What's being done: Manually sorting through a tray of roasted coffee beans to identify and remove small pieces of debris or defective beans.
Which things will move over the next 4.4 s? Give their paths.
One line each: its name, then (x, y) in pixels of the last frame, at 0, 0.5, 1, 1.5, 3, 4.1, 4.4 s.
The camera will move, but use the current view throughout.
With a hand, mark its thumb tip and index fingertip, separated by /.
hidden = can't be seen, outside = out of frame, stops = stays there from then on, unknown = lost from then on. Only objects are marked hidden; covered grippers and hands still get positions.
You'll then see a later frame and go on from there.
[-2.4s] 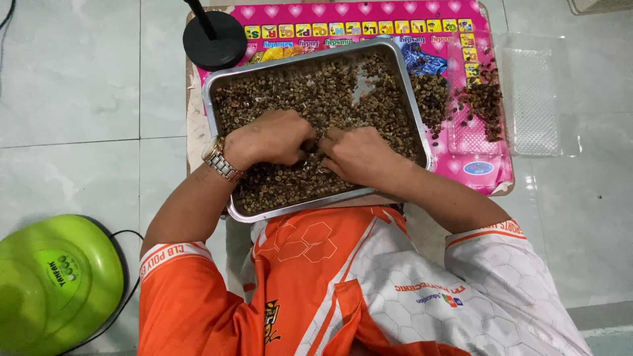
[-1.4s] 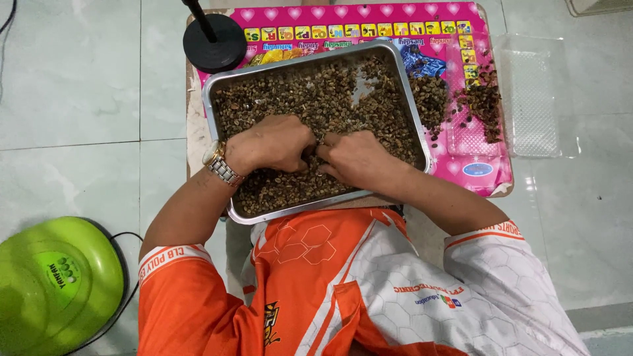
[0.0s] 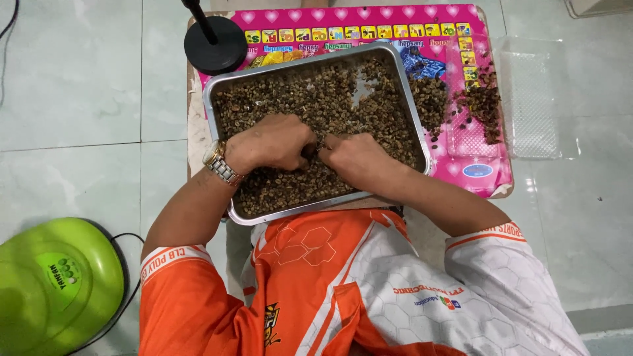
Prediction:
left hand: (304, 167)/(302, 155) (303, 166)/(299, 157) (299, 155)/(298, 153) (301, 135)/(306, 138) (304, 144)/(304, 136) (306, 129)/(309, 130) (306, 145)/(308, 139)
right hand: (335, 158)/(329, 156) (325, 168)/(325, 151) (337, 144)/(337, 144) (436, 99)/(442, 77) (330, 146)/(330, 138) (333, 154)/(332, 150) (343, 139)/(345, 141)

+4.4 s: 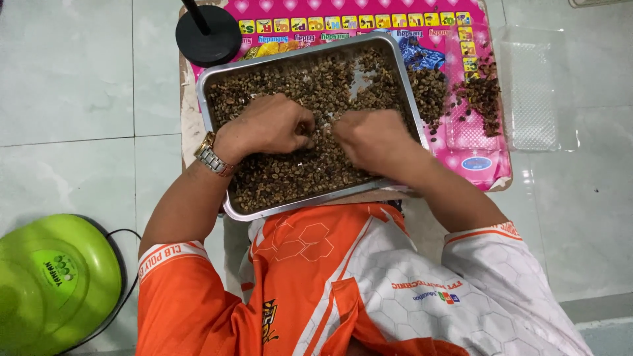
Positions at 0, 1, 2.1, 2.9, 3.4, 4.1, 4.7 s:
left hand: (303, 142)/(306, 135) (308, 151)/(309, 140) (310, 150)/(311, 138) (301, 144)/(308, 129) (299, 137)/(298, 122) (301, 121)/(299, 123) (299, 127)/(301, 123)
right hand: (341, 135)/(343, 137) (354, 153)/(354, 142) (371, 115)/(370, 115) (331, 144)/(328, 130) (327, 132)/(331, 118) (324, 120)/(327, 119) (327, 126)/(329, 122)

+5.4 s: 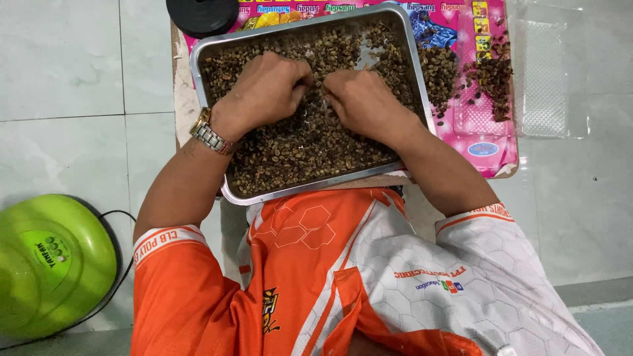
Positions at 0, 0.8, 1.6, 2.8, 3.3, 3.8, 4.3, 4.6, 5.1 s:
small brown coffee bean: hidden (327, 94) (364, 78) hidden hidden hidden hidden hidden hidden
small brown coffee bean: hidden hidden hidden hidden hidden hidden hidden (319, 109) (431, 53)
left hand: (294, 86)/(303, 85) (296, 98)/(301, 90) (297, 99)/(304, 93) (299, 107)/(304, 98) (298, 111)/(297, 105) (295, 115)/(300, 115) (301, 106)/(305, 101) (301, 111)/(305, 104) (300, 112)/(304, 99)
right hand: (333, 96)/(337, 96) (343, 100)/(335, 101) (386, 72)/(364, 75) (331, 130)/(327, 116) (327, 113)/(332, 115) (328, 129)/(326, 119) (327, 114)/(325, 112) (330, 111)/(329, 115) (443, 58)/(439, 46)

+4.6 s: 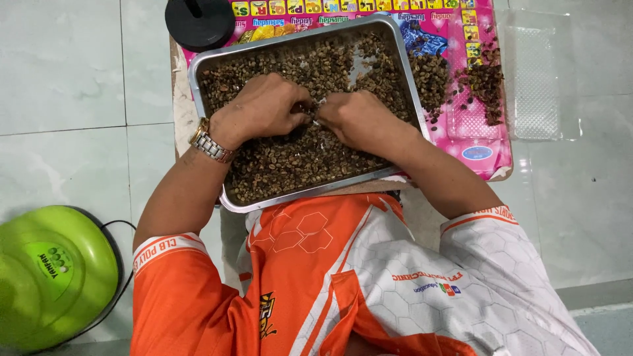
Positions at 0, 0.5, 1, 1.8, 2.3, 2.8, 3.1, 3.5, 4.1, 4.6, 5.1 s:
small brown coffee bean: (316, 116) (423, 59) hidden hidden hidden hidden hidden hidden hidden hidden hidden
small brown coffee bean: hidden hidden hidden hidden (322, 123) (437, 56) hidden hidden hidden hidden hidden
left hand: (299, 118)/(302, 111) (298, 119)/(301, 106) (302, 137)/(303, 113) (295, 120)/(297, 118) (296, 125)/(301, 113) (300, 129)/(296, 114) (305, 143)/(302, 129) (298, 136)/(295, 129) (298, 124)/(297, 122) (299, 135)/(301, 124) (300, 138)/(302, 121)
right hand: (327, 118)/(326, 122) (435, 64)/(432, 53) (419, 60)/(420, 41) (326, 132)/(321, 131) (335, 126)/(333, 129) (446, 65)/(441, 50) (352, 119)/(351, 101) (327, 146)/(322, 137) (329, 134)/(328, 136) (333, 129)/(327, 134) (324, 135)/(328, 134)

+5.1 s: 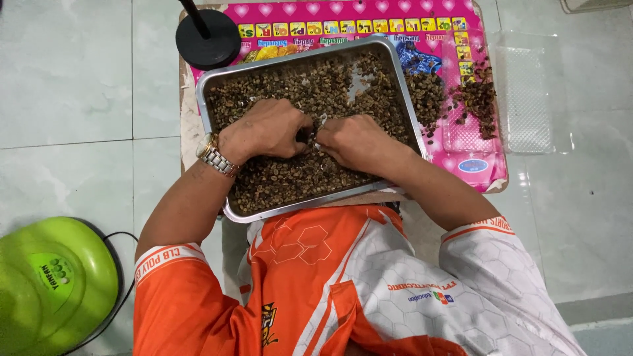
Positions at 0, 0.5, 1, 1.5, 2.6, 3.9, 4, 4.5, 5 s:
left hand: (302, 148)/(304, 132) (300, 142)/(299, 135) (297, 133)/(297, 133) (298, 142)/(297, 138) (298, 145)/(296, 136) stops
right hand: (325, 145)/(329, 144) (324, 144)/(327, 143) (318, 154)/(328, 141) (329, 145)/(328, 143) (320, 153)/(324, 142) (360, 122)/(364, 112) (343, 135)/(347, 119) (335, 145)/(339, 128) (336, 141)/(333, 138)

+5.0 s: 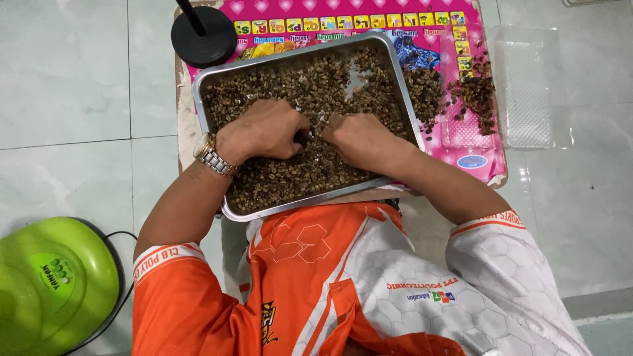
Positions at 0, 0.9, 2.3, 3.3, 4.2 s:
left hand: (297, 148)/(297, 139) (294, 146)/(297, 139) (293, 154)/(299, 140) (295, 141)/(291, 142) (314, 115)/(312, 113)
right hand: (335, 140)/(332, 137) (365, 117)/(366, 105) (377, 107)/(377, 86) (340, 134)/(344, 133) (321, 111)/(319, 110)

